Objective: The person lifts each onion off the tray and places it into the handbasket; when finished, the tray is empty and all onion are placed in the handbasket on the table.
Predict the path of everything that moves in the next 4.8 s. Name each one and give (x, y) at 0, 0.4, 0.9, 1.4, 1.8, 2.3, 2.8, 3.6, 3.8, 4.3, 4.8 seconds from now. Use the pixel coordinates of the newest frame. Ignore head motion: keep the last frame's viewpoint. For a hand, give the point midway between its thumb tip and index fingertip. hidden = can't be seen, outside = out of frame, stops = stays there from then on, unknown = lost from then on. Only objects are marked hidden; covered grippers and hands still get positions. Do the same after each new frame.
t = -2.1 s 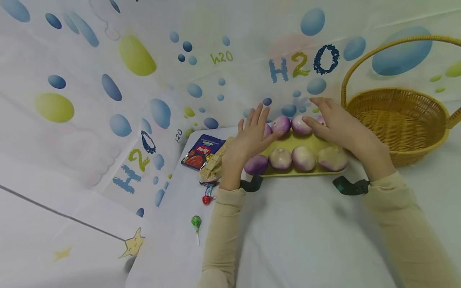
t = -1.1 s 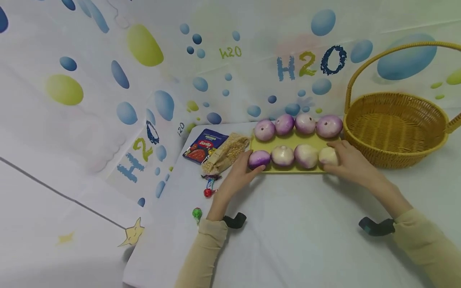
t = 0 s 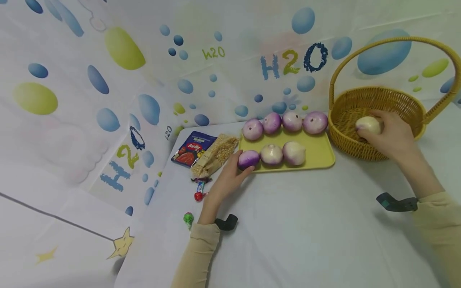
white and purple onion: (368, 126) (359, 135) stops
purple and white onion: (294, 154) (294, 154) (293, 152) (294, 149) (315, 126) (374, 107) (391, 115) (384, 117) stops
white and purple onion: (271, 154) (271, 154) (271, 154) (271, 154) (271, 154) (271, 154) (271, 154) (271, 154) (271, 154) (270, 154) (288, 131)
right hand: (360, 119) (343, 122) (284, 147) (285, 147) (305, 125) (364, 104) (378, 103) (282, 137) (267, 147) (265, 154) (283, 132)

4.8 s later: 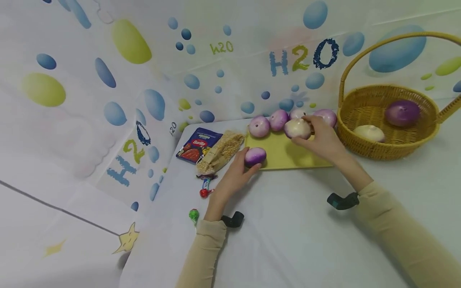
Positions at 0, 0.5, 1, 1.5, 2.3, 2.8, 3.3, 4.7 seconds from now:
white and purple onion: (297, 129) (351, 103) (364, 113) (369, 106) stops
small purple onion: (255, 157) (255, 157) (255, 157) (255, 157) (252, 155) (268, 136) (330, 100) (354, 118)
right hand: (292, 129) (347, 102) (367, 104) (338, 107) (244, 153) (260, 134) (327, 93) (309, 117)

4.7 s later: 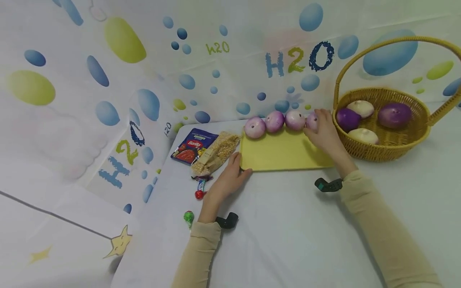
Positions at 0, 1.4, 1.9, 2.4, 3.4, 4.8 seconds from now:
light purple onion: (316, 121) (356, 100) (379, 119) (378, 124) stops
light purple onion: (295, 120) (295, 120) (295, 120) (295, 120) (295, 118) (395, 139)
right hand: (305, 119) (349, 94) (381, 101) (320, 106) (288, 116) (394, 93)

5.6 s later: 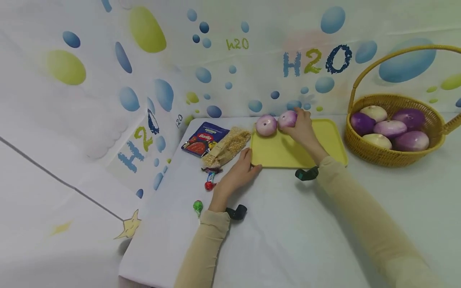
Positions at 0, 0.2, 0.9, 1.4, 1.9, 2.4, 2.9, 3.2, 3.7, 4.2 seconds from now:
light purple onion: (288, 121) (286, 119) (328, 107) (400, 101) (393, 101) (393, 101) (393, 101) (393, 101) (393, 101) hidden
light purple onion: (267, 126) (267, 126) (267, 126) (267, 126) (267, 126) (267, 126) (266, 126) (266, 125) (316, 107) (398, 105)
right hand: (283, 119) (278, 118) (319, 103) (395, 94) (412, 97) (339, 107) (263, 121) (260, 122) (310, 102) (395, 98)

